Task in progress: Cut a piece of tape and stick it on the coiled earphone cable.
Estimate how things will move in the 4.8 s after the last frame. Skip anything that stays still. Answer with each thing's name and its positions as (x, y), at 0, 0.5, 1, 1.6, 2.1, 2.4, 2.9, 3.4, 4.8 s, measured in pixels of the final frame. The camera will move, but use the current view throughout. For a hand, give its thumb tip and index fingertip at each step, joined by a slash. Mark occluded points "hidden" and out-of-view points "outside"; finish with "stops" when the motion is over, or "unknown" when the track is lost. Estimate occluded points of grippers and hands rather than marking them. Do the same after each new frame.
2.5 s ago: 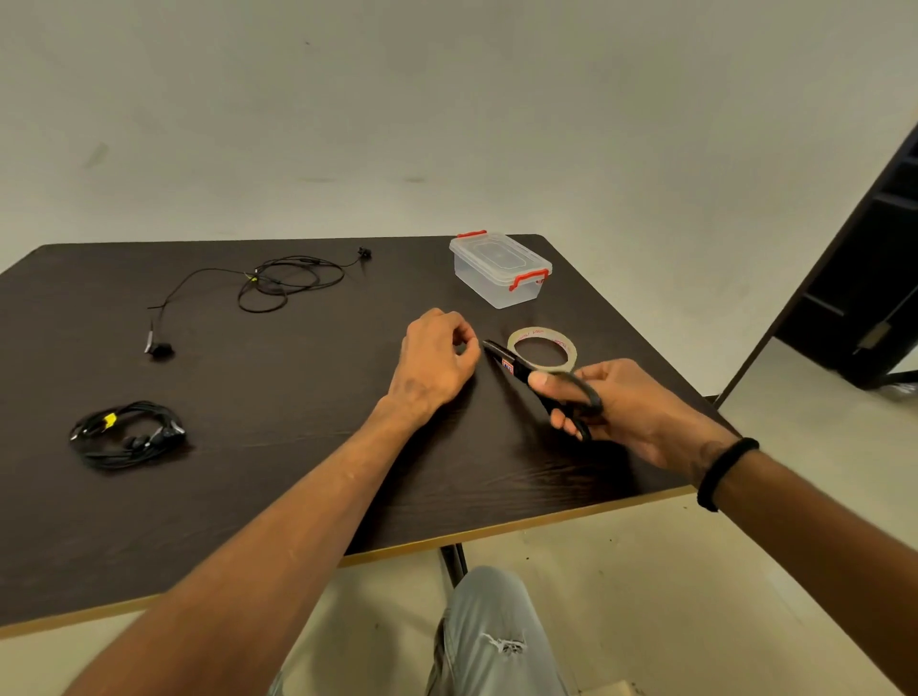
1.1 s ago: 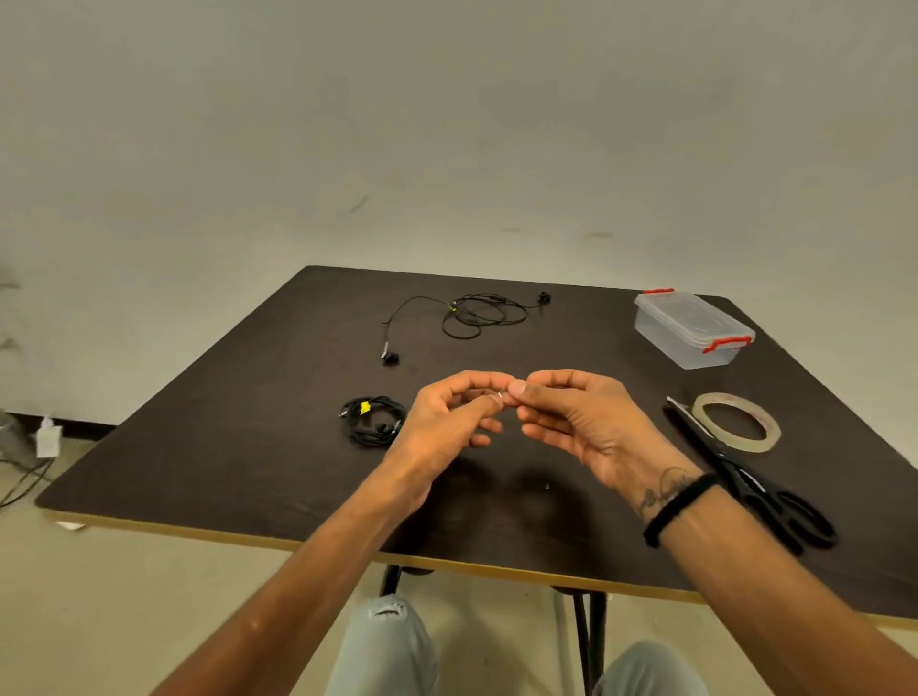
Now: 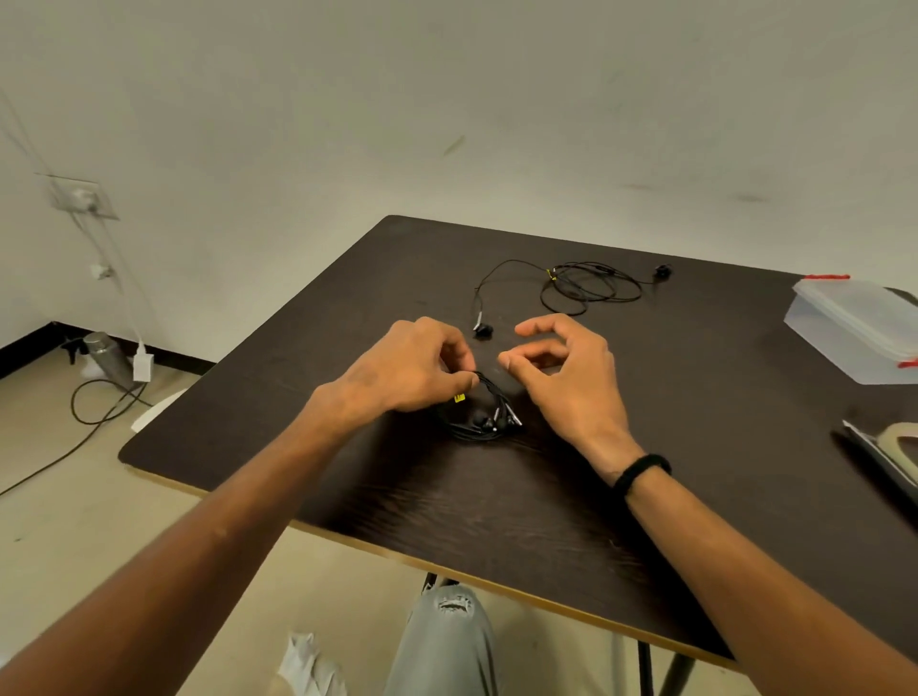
coiled black earphones with yellow tag: (479, 412) (480, 402) (642, 341) (660, 353) (652, 346) (658, 350) (667, 359) (673, 352) (674, 345)
small piece of clear tape: (501, 359) (503, 361) (653, 307) (665, 321) (660, 316) (666, 320) (681, 325) (679, 323) (672, 315)
left hand: (475, 376)/(468, 374) (481, 367)/(489, 362) (631, 311)/(638, 304) (649, 319)/(651, 313) (648, 311)/(649, 302) (657, 316)/(662, 306) (670, 325)/(676, 315) (668, 321)/(671, 312) (659, 315)/(667, 305)
right hand: (502, 355)/(518, 334) (510, 356)/(525, 335) (663, 302)/(678, 280) (678, 321)/(684, 304) (672, 331)/(662, 323) (667, 334)/(669, 328) (678, 335)/(697, 309) (676, 332)/(694, 314) (686, 325)/(701, 303)

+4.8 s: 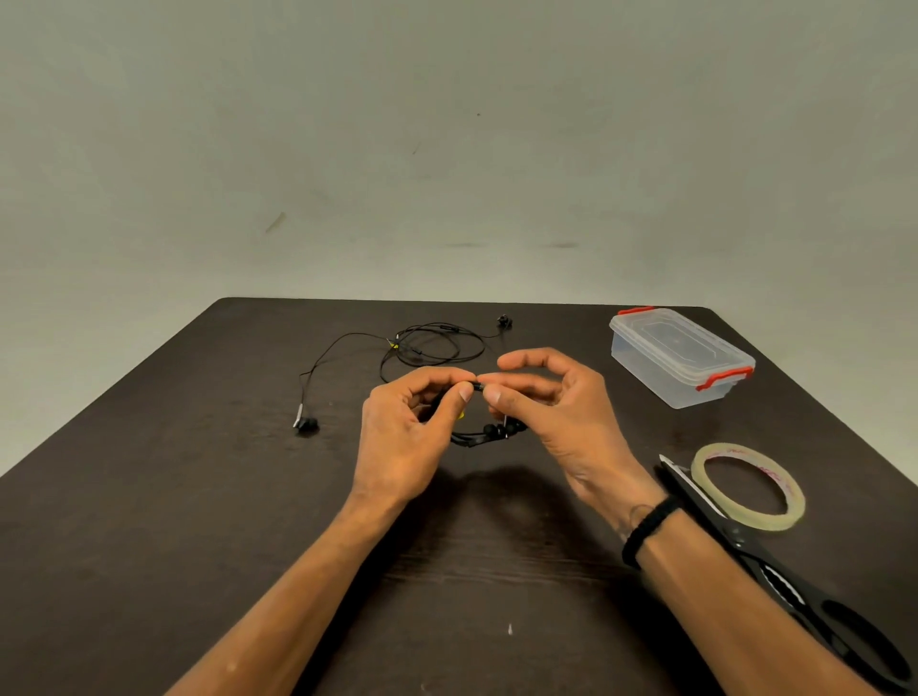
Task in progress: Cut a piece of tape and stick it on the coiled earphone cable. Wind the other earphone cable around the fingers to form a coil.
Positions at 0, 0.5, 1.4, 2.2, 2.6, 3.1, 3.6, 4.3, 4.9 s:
coiled black earphones with yellow tag: (482, 418) (477, 421) (484, 424) (458, 454) (272, 502) (190, 556) (152, 578) stops
small piece of clear tape: (478, 385) (476, 385) (488, 389) (456, 423) (266, 470) (183, 533) stops
left hand: (466, 387)/(471, 375) (465, 389)/(469, 378) (471, 391)/(476, 379) (437, 422)/(444, 421) (211, 488)/(219, 487) (125, 529)/(132, 526) (297, 469)/(299, 461) (436, 371)/(416, 362) (351, 315)/(356, 315)
right hand: (490, 394)/(504, 368) (484, 393)/(491, 367) (481, 404)/(477, 406) (462, 431)/(476, 420) (268, 482)/(291, 479) (171, 524)/(193, 543) (316, 477)/(335, 497) (464, 371)/(465, 365) (499, 338)/(489, 342)

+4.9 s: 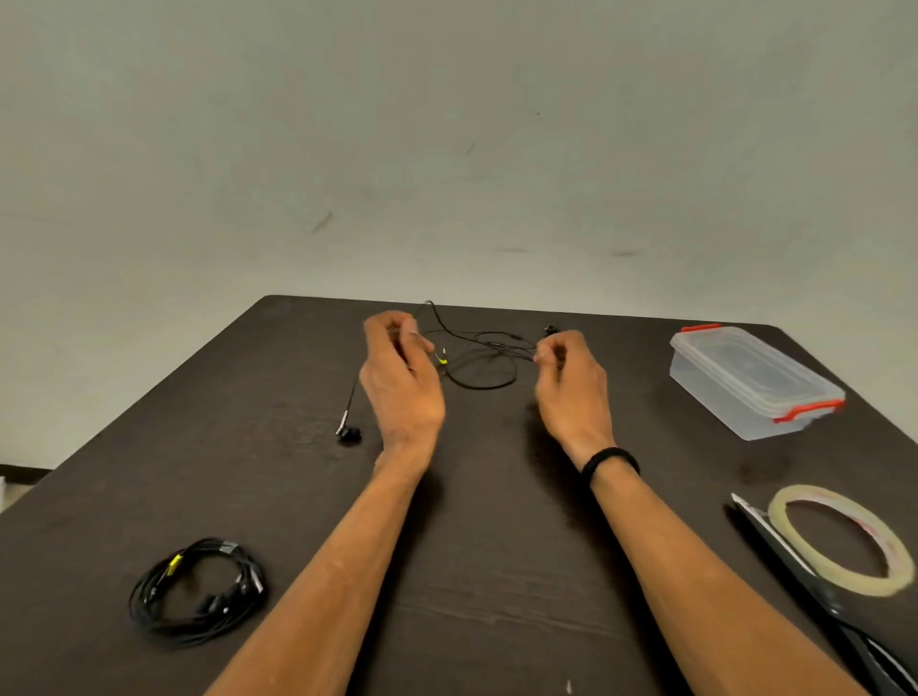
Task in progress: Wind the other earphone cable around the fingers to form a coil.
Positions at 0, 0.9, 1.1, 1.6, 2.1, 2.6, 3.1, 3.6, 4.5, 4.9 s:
loose black earphones with yellow tag: (470, 356) (506, 319) (513, 390) (567, 386) (491, 338) (362, 430) (471, 343) (361, 428) (354, 429) (519, 369)
left hand: (401, 324)/(406, 324) (327, 330)/(327, 299) (417, 391)/(415, 302) (572, 388)/(572, 375) (344, 305)/(343, 303) (574, 380)/(572, 364) (388, 304)/(397, 330) (541, 375)/(528, 398) (525, 357)/(499, 398) (508, 348)/(477, 392)
right hand: (552, 353)/(542, 357) (628, 337)/(606, 391) (611, 342)/(591, 410) (579, 355)/(589, 414) (605, 345)/(596, 377) (550, 406)/(544, 391) (584, 384)/(569, 382) (558, 393)/(571, 391) (537, 388)/(529, 344) (624, 368)/(609, 374)

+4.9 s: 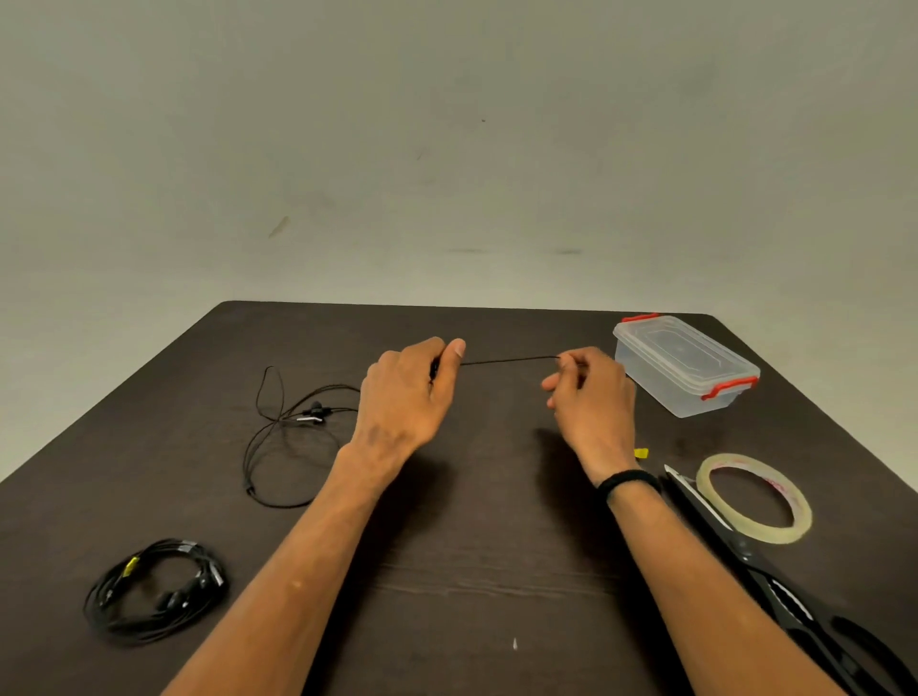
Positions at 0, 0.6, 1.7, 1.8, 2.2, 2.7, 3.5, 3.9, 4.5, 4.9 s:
loose black earphones with yellow tag: (473, 363) (485, 355) (503, 349) (503, 353) (483, 366) (503, 338) (508, 355) (519, 365) (498, 370) (506, 360)
left hand: (458, 342)/(429, 384) (466, 344)/(437, 389) (470, 348)/(448, 381) (477, 354)/(457, 384) (477, 348)/(465, 376) (469, 348)/(457, 371) (472, 350)/(457, 375) (487, 368)/(476, 378) (491, 365)/(480, 377) (485, 366)/(468, 383)
right hand: (566, 357)/(553, 362) (518, 361)/(508, 374) (562, 361)/(549, 367) (573, 362)/(568, 354) (494, 373)/(484, 373) (554, 354)/(566, 326) (544, 360)/(533, 363) (570, 364)/(559, 363) (502, 374)/(495, 370) (536, 360)/(527, 361)

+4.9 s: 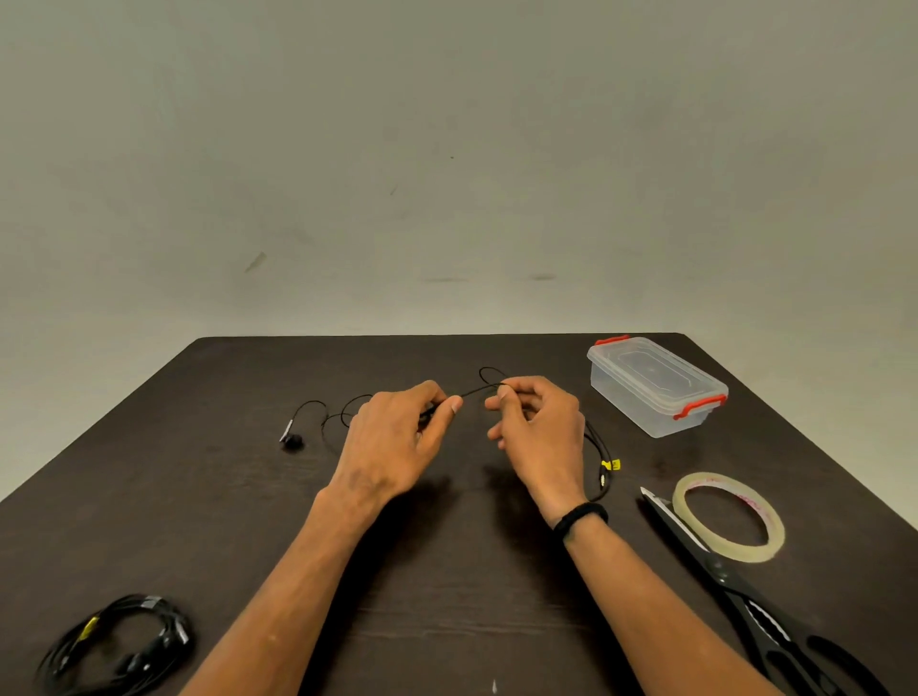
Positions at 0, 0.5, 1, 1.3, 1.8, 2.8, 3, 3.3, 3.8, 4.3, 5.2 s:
loose black earphones with yellow tag: (480, 389) (512, 391) (479, 386) (497, 381) (497, 381) (451, 432) (462, 432) (451, 482) (457, 470) (529, 454) (509, 450)
left hand: (459, 397)/(444, 414) (452, 390)/(436, 414) (461, 394)/(444, 411) (450, 384)/(424, 416) (408, 385)/(434, 398) (314, 426)/(333, 416) (350, 443)/(367, 434) (425, 470)/(449, 479) (367, 449)/(372, 440) (497, 435)/(455, 453) (441, 387)/(443, 435)
right hand: (510, 388)/(501, 389) (474, 408)/(468, 364) (500, 394)/(491, 386) (545, 388)/(544, 383) (584, 395)/(581, 389) (516, 422)/(528, 408) (430, 414)/(414, 494) (426, 437)/(429, 475) (453, 424)/(455, 449) (551, 442)/(589, 481) (544, 373)/(559, 398)

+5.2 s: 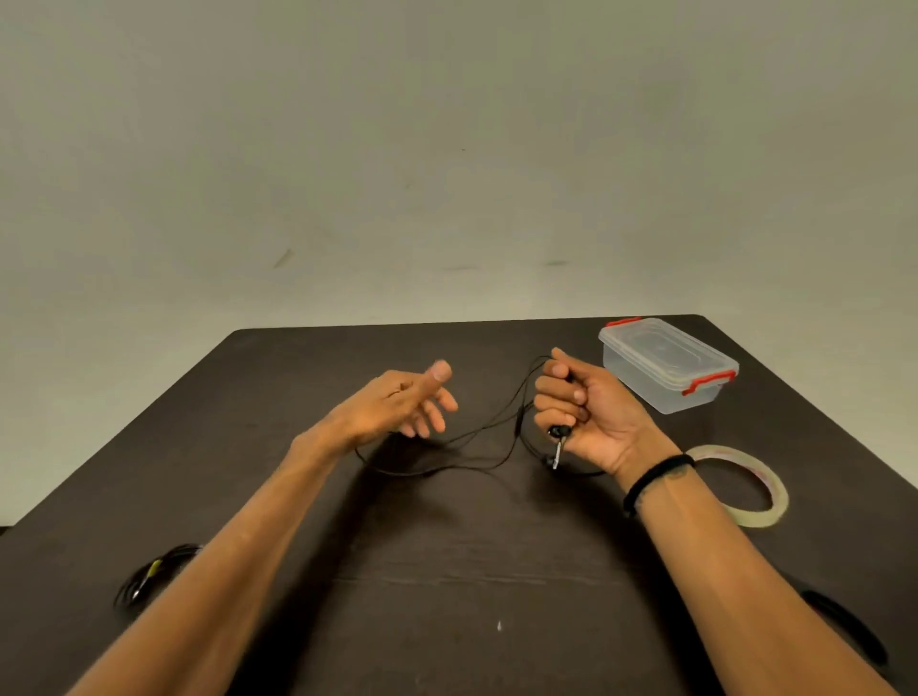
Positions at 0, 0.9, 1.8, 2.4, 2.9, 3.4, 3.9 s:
loose black earphones with yellow tag: (516, 423) (459, 410) (498, 435) (488, 425) (505, 431) (515, 416) (530, 418)
left hand: (451, 364)/(456, 411) (311, 348)/(272, 387) (491, 368)/(507, 360) (482, 368)/(486, 400) (504, 408)/(511, 428) (525, 414)/(516, 443) (534, 420)/(506, 452)
right hand: (549, 351)/(563, 374) (522, 389)/(543, 414) (509, 385)/(518, 399) (493, 363)/(518, 396) (518, 337)/(496, 344) (563, 331)/(553, 339) (553, 337)/(536, 366)

